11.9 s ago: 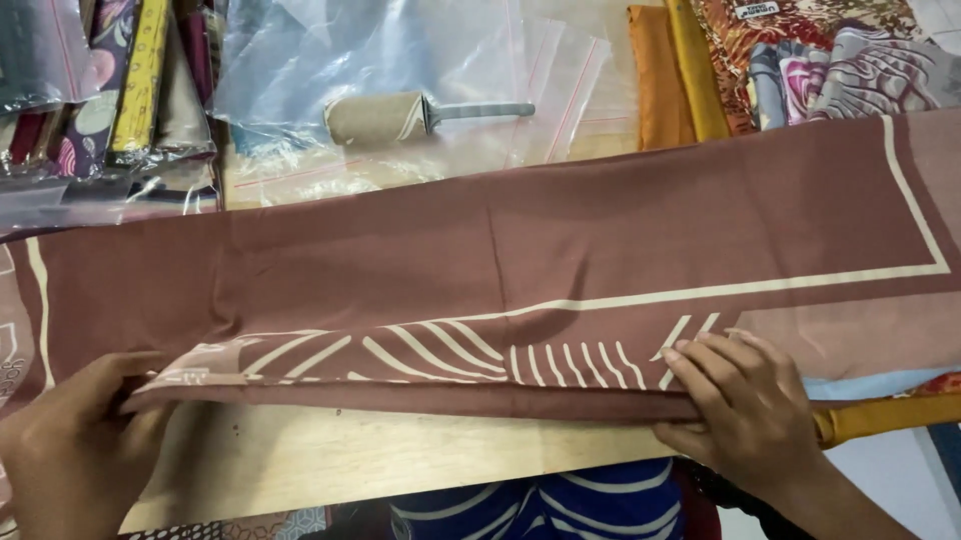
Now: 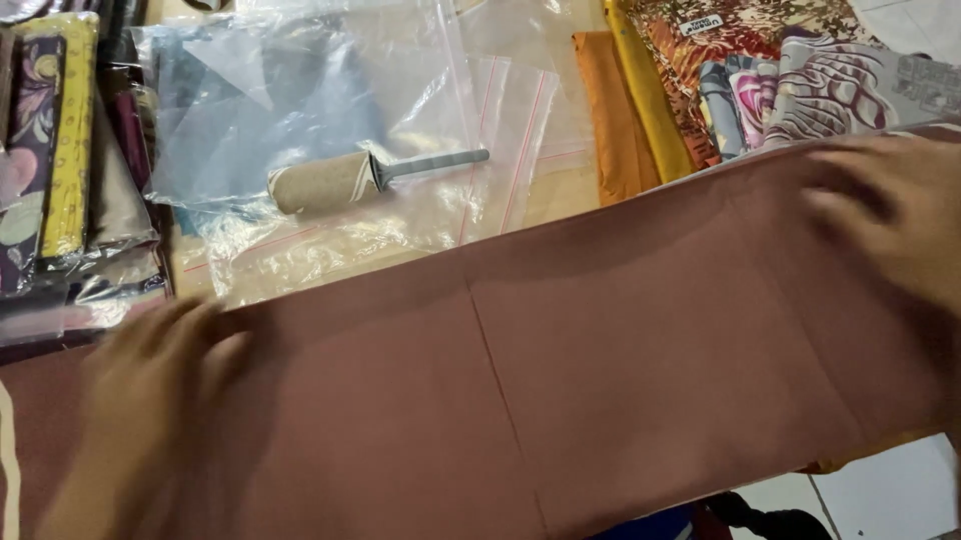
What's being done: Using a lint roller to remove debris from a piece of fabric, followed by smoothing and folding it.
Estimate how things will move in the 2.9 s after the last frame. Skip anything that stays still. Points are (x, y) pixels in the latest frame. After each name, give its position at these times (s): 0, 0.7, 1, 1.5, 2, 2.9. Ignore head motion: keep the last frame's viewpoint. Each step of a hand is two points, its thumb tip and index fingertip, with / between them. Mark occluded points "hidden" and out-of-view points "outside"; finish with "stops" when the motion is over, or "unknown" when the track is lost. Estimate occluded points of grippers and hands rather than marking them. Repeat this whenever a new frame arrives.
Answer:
left hand: (239, 350)/(222, 309) (307, 353)/(347, 328) (360, 345)/(348, 333) (365, 302)/(370, 287) (372, 319)/(377, 305) (353, 311)/(347, 304)
right hand: (821, 195)/(822, 156) (720, 249)/(724, 247) (691, 231)/(691, 224) (655, 197)/(666, 199) (637, 221)/(625, 220) (664, 198)/(668, 195)

